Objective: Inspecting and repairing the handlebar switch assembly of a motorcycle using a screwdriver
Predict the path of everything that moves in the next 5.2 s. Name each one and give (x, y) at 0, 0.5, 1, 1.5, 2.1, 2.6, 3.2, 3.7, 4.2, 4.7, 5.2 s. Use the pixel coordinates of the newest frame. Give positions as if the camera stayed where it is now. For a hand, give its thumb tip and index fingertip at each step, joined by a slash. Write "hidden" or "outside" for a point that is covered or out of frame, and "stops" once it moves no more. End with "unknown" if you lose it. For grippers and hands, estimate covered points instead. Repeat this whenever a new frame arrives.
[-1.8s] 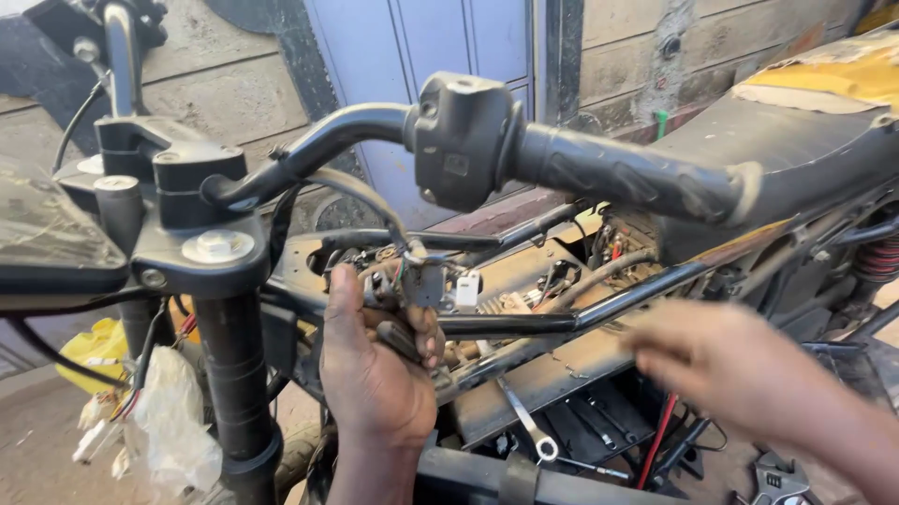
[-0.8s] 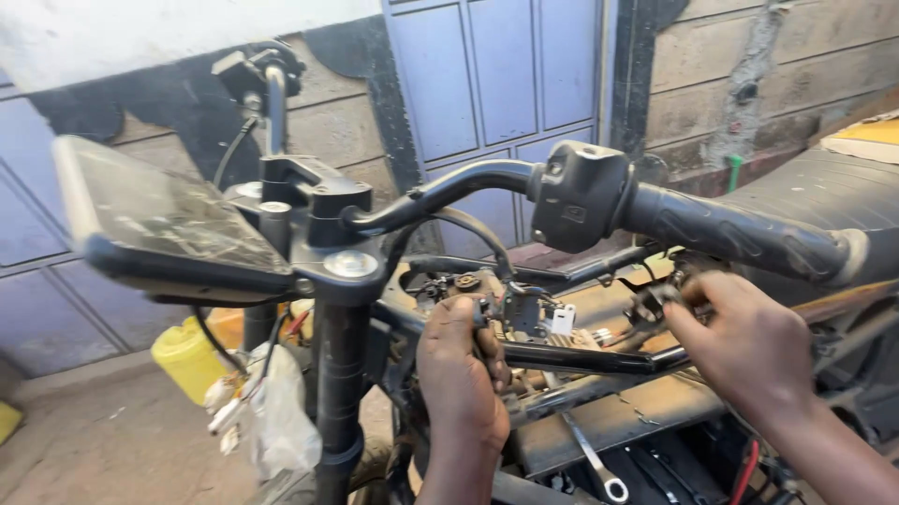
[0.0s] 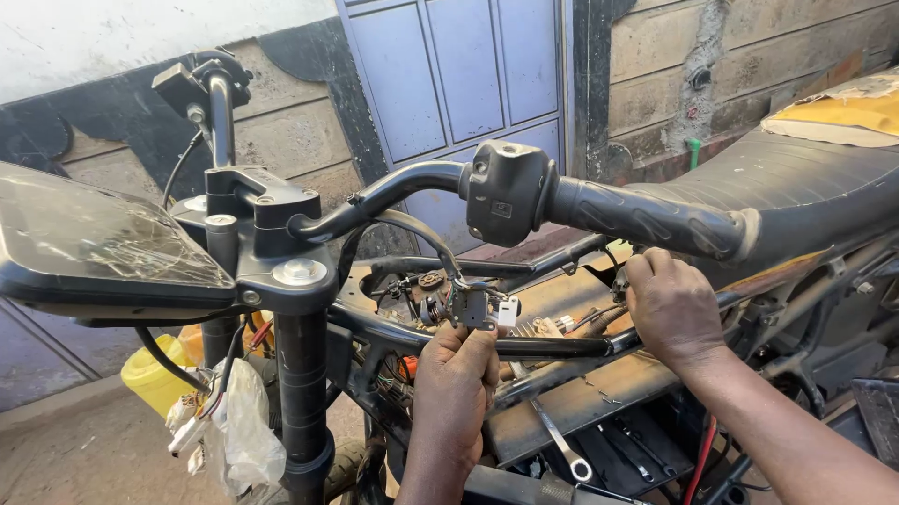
black plastic switch housing half: (622, 283) (597, 294) (532, 362) (394, 321) (402, 327) (410, 327) (418, 335) (413, 345) (399, 332) (392, 371) (403, 367)
wired switch internals with white tab: (472, 306) (468, 307) (468, 307) (462, 307) (447, 311) (472, 309) (476, 303) (454, 321) (459, 323) (454, 321) (440, 341)
left hand: (490, 331)/(507, 334) (540, 352)/(521, 358) (526, 364)/(540, 363) (383, 331)/(393, 300) (383, 324)/(407, 311) (371, 323)/(402, 303) (377, 338)/(396, 311) (367, 328)/(406, 302) (349, 343)/(377, 290) (411, 389)/(390, 330) (445, 367)/(381, 316)
right hand: (639, 279)/(642, 276) (622, 298)/(651, 312) (569, 338)/(558, 322) (461, 348)/(437, 282) (443, 326)/(422, 308) (461, 334)/(451, 260) (465, 327)/(445, 267) (445, 349)/(409, 320) (447, 364)/(416, 296) (440, 336)/(424, 301) (427, 347)/(398, 322)

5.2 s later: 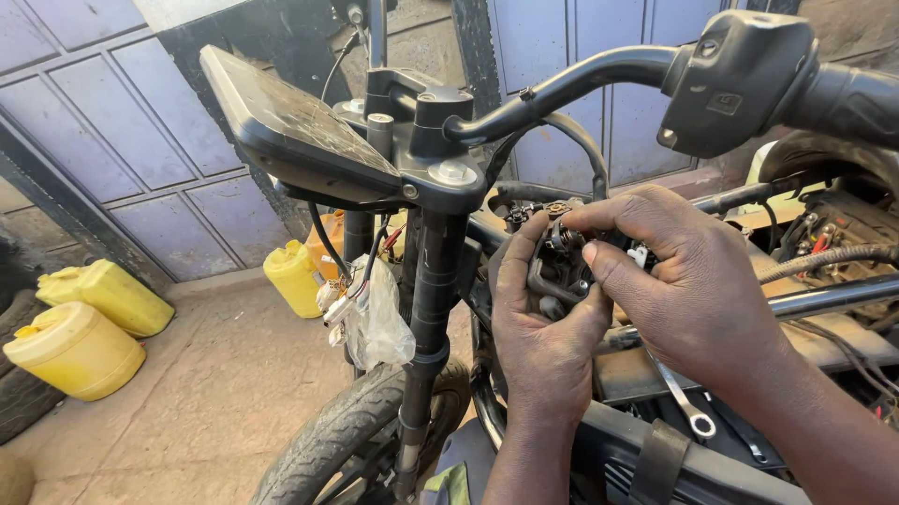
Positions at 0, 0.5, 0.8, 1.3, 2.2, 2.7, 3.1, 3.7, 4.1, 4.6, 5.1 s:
black plastic switch housing half: (558, 272) (544, 268) (549, 274) (545, 280) (559, 250) (578, 246) (583, 241) (601, 235) (609, 229) (605, 222) (603, 216)
small dark-handled screwdriver: hidden hidden (593, 361) (772, 234) (709, 296) (686, 304) (695, 304) (711, 288) (734, 274) (742, 229) (690, 231)
wired switch internals with white tab: (604, 250) (631, 236) (631, 236) (631, 236) (620, 254) (615, 260) (624, 249) (635, 251) (647, 241) (631, 242) (626, 229)
left hand: (607, 277)/(539, 219) (583, 282)/(530, 236) (603, 299)/(525, 238) (524, 294)/(512, 254) (580, 283)/(527, 220) (604, 285)/(552, 222) (610, 286)/(557, 226) (635, 272)/(571, 216) (624, 267)/(577, 213) (619, 257)/(574, 209) (616, 253)/(580, 204)
right hand: (595, 251)/(567, 222) (591, 364)/(582, 310) (613, 390)/(582, 348) (729, 278)/(723, 177) (634, 275)/(612, 234) (625, 278)/(607, 234) (641, 277)/(639, 217) (652, 274)/(630, 226) (655, 266)/(643, 219) (662, 234)/(643, 225) (627, 226)/(617, 203)

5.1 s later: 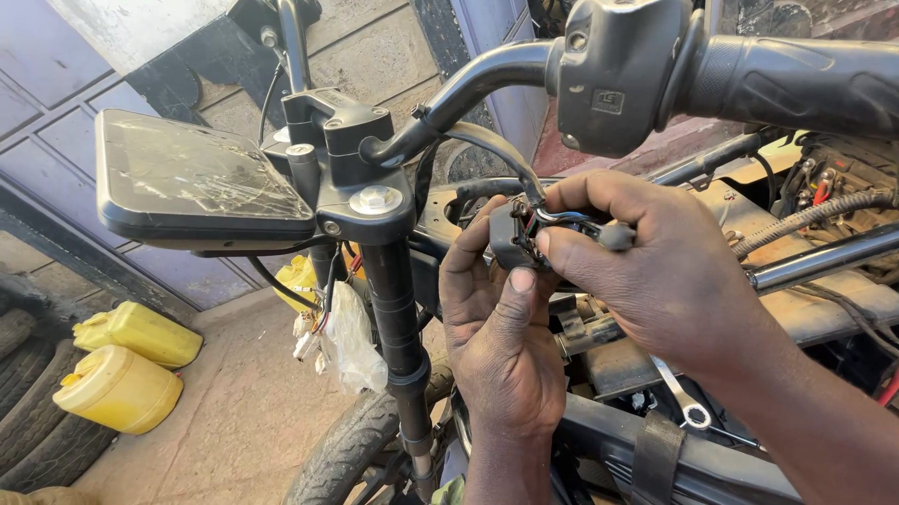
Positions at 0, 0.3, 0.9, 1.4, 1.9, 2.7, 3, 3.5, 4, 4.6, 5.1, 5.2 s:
black plastic switch housing half: (511, 236) (512, 240) (498, 240) (499, 238) (513, 238) (501, 237) (509, 233) (505, 227) (507, 239) (516, 238) (495, 251) (500, 252)
small dark-handled screwdriver: (614, 236) (607, 216) (594, 206) (580, 213) (582, 205) (548, 248) (556, 233) (564, 242) (613, 197) (614, 183) (620, 181) (626, 174)
wired switch internals with white tab: (559, 233) (555, 233) (551, 257) (553, 258) (546, 231) (519, 234) (524, 228) (526, 229) (560, 266) (594, 249) (586, 251) (595, 247)
left hand: (526, 278)/(488, 223) (528, 283)/(484, 226) (508, 285)/(475, 228) (510, 283)/(478, 237) (520, 284)/(489, 238) (482, 266)/(484, 235) (496, 266)/(491, 238) (498, 268)/(485, 242) (521, 280)/(481, 238) (557, 251)/(488, 194) (545, 268)/(477, 216) (545, 270)/(480, 219)
right hand: (545, 240)/(534, 213) (539, 239)/(533, 238) (521, 234)/(542, 263) (518, 236)/(549, 269) (528, 245)/(572, 268) (518, 247)/(540, 256) (525, 243)/(576, 263) (516, 242)/(530, 253) (532, 242)/(502, 227) (576, 223)/(536, 213) (575, 224)/(519, 209) (581, 221)/(527, 208)

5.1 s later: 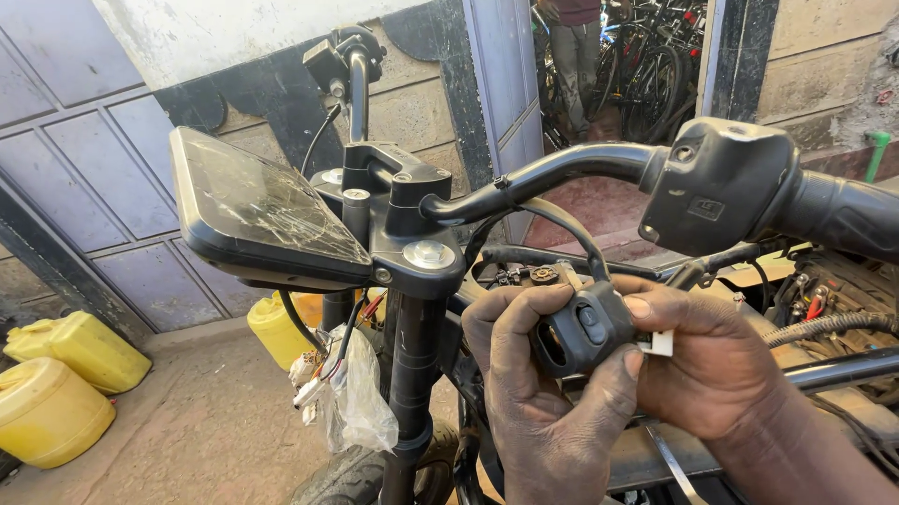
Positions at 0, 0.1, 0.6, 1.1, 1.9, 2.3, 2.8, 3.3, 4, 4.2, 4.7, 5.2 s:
black plastic switch housing half: (583, 330) (585, 330) (560, 308) (561, 306) (571, 317) (570, 320) (566, 323) (567, 326) (589, 350) (585, 341) (588, 351) (593, 367)
small dark-handled screwdriver: (684, 278) (689, 273) (699, 318) (735, 359) (707, 358) (692, 363) (698, 376) (665, 378) (695, 375) (684, 380) (675, 379) (676, 382)
wired switch internals with white tab: (642, 338) (649, 335) (616, 329) (618, 334) (609, 334) (614, 331) (618, 335) (615, 338) (630, 332) (623, 332) (614, 335) (609, 335)
left hand: (633, 354)/(570, 294) (628, 355)/(570, 296) (579, 344)/(541, 273) (573, 321)/(548, 265) (571, 331)/(571, 278) (573, 340)/(565, 280) (570, 338)/(560, 287) (576, 343)/(562, 291) (544, 330)/(569, 325) (579, 334)/(579, 339) (564, 327)/(585, 334) (554, 326)/(592, 346)
right hand: (639, 312)/(575, 287) (642, 310)/(582, 287) (625, 352)/(577, 291) (638, 361)/(613, 285) (641, 351)/(610, 305) (629, 370)/(615, 308) (635, 370)/(611, 296) (645, 374)/(585, 309) (634, 371)/(628, 295) (635, 367)/(624, 304) (631, 374)/(617, 313) (623, 374)/(612, 322)

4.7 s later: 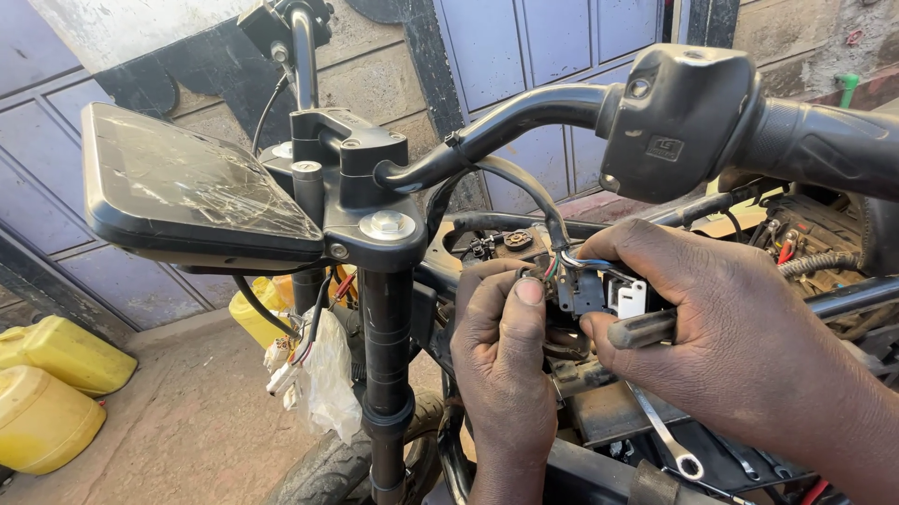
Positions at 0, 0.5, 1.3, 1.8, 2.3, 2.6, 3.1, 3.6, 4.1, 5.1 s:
black plastic switch housing half: (553, 309) (558, 324) (529, 299) (529, 294) (535, 290) (540, 288) (544, 279) (539, 274) (535, 282) (552, 299)
small dark-handled screwdriver: (643, 330) (644, 332) (652, 303) (645, 299) (638, 305) (653, 282) (639, 273) (631, 303) (646, 295) (664, 267)
wired switch internals with white tab: (580, 290) (575, 291) (565, 285) (564, 290) (561, 290) (560, 286) (568, 275) (568, 282) (560, 289) (567, 293)
left hand: (527, 286)/(550, 291) (515, 285)/(558, 303) (489, 303)/(522, 267) (529, 334)/(506, 249) (540, 328)/(513, 255) (558, 321)/(514, 258) (562, 314)/(523, 254) (539, 295)/(521, 241) (518, 290)/(514, 253) (507, 304)/(510, 270)
right hand: (598, 328)/(582, 267) (590, 329)/(579, 277) (567, 322)/(557, 247) (562, 321)/(548, 253) (568, 324)/(559, 242) (577, 304)/(570, 244) (575, 298)/(576, 255) (597, 299)/(585, 256) (572, 305)/(572, 264) (578, 300)/(574, 272)

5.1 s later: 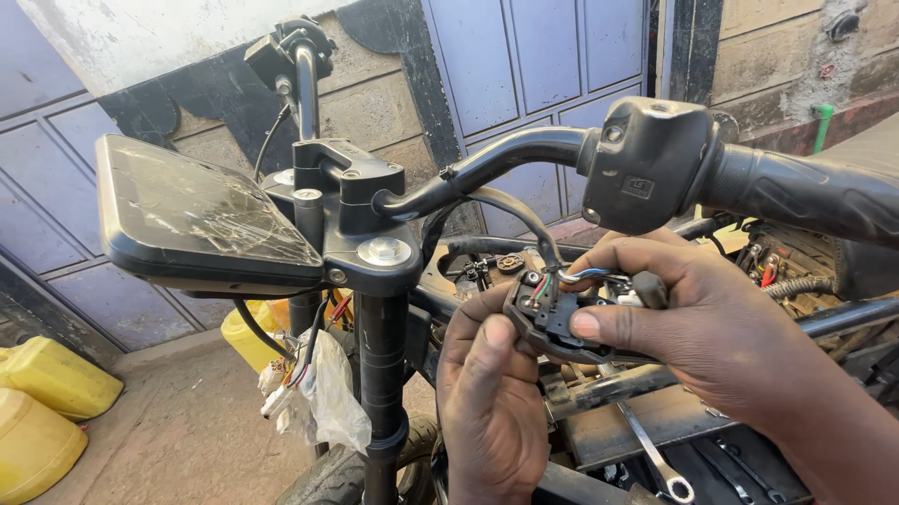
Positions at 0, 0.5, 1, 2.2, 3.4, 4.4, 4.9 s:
black plastic switch housing half: (546, 320) (545, 319) (535, 319) (540, 292) (523, 306) (489, 305) (491, 306)
small dark-handled screwdriver: (650, 290) (656, 321) (626, 334) (622, 388) (764, 495) (542, 305) (542, 306)
wired switch internals with white tab: (560, 314) (592, 301) (594, 295) (564, 289) (550, 304) (510, 292) (510, 293)
left hand: (504, 325)/(507, 292) (584, 369)/(508, 301) (567, 360)/(505, 306) (563, 337)/(522, 265) (550, 320)/(497, 269) (508, 316)/(492, 285) (506, 322)/(486, 306)
right hand: (571, 321)/(567, 294) (590, 321)/(624, 274) (600, 319)/(599, 292) (591, 393)/(552, 303) (663, 400)/(615, 363) (503, 308)/(463, 257) (494, 316)/(460, 275)

